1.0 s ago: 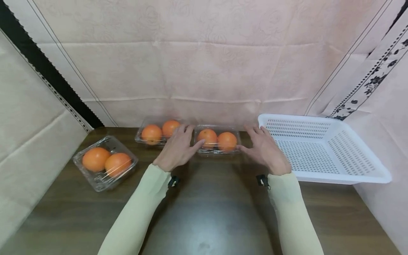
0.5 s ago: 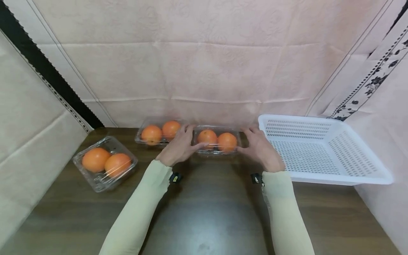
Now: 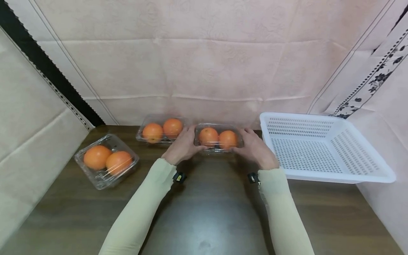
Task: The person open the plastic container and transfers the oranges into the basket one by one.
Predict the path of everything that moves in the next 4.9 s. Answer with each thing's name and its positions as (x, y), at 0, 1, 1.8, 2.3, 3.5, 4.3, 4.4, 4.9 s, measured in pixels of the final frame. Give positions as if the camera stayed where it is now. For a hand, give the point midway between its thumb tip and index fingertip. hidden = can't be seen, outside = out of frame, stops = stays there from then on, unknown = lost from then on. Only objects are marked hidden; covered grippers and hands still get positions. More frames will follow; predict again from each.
left hand: (200, 136) (199, 142) (202, 149) (203, 150) (203, 146) (205, 151) stops

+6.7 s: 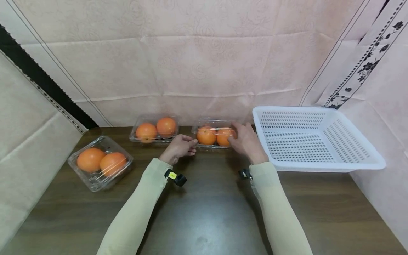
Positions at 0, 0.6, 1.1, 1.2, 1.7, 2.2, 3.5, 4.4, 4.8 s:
clear plastic clamshell container: (215, 134) (217, 133) (217, 131) (217, 129) (217, 127) stops
right hand: (229, 130) (232, 121) (235, 114) (235, 113) (226, 119) (222, 128) (221, 134) stops

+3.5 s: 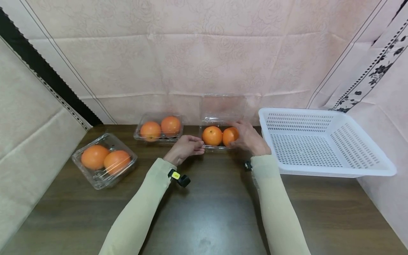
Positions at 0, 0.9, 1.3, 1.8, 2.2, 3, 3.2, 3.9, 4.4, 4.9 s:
orange: (231, 137) (230, 136) (230, 136) (230, 135) (231, 134) (232, 131) (233, 130) (234, 127) (236, 126) (238, 125)
right hand: (226, 135) (225, 135) (226, 135) (224, 135) (225, 134) (227, 131) (227, 130) (229, 128) (230, 126) (233, 125)

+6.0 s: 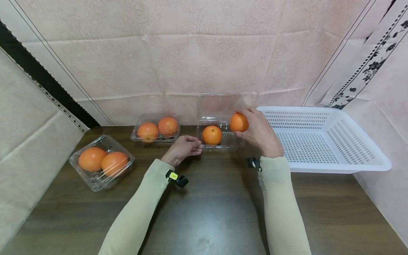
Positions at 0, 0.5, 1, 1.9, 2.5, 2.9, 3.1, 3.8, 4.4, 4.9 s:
orange: (239, 123) (242, 122) (246, 122) (252, 122) (256, 121) (260, 121) (265, 121) (271, 123) (277, 127) (280, 133)
right hand: (234, 123) (237, 122) (241, 121) (247, 121) (251, 120) (255, 120) (260, 120) (266, 122) (271, 126) (274, 134)

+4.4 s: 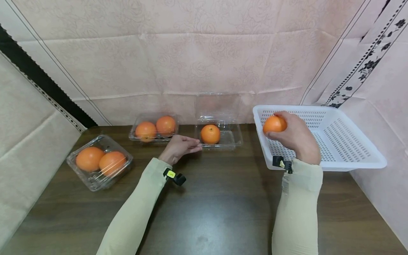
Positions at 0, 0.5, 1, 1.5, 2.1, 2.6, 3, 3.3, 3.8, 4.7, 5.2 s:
orange: (275, 126) (278, 132) (278, 142) (278, 146) (278, 148) (280, 152) stops
right hand: (269, 125) (271, 132) (271, 140) (270, 146) (271, 150) (272, 145) (271, 143) (270, 141) (270, 137) (264, 130) (258, 128)

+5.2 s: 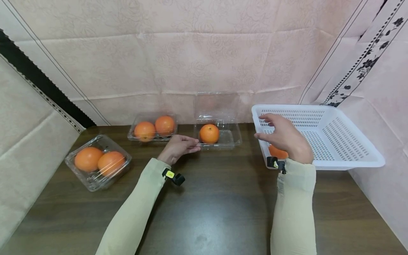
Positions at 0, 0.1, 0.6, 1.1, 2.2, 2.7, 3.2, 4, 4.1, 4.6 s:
right hand: (256, 127) (255, 127) (250, 126) (246, 127) (236, 124) (230, 126) (226, 126) (218, 128) (217, 128) (214, 129)

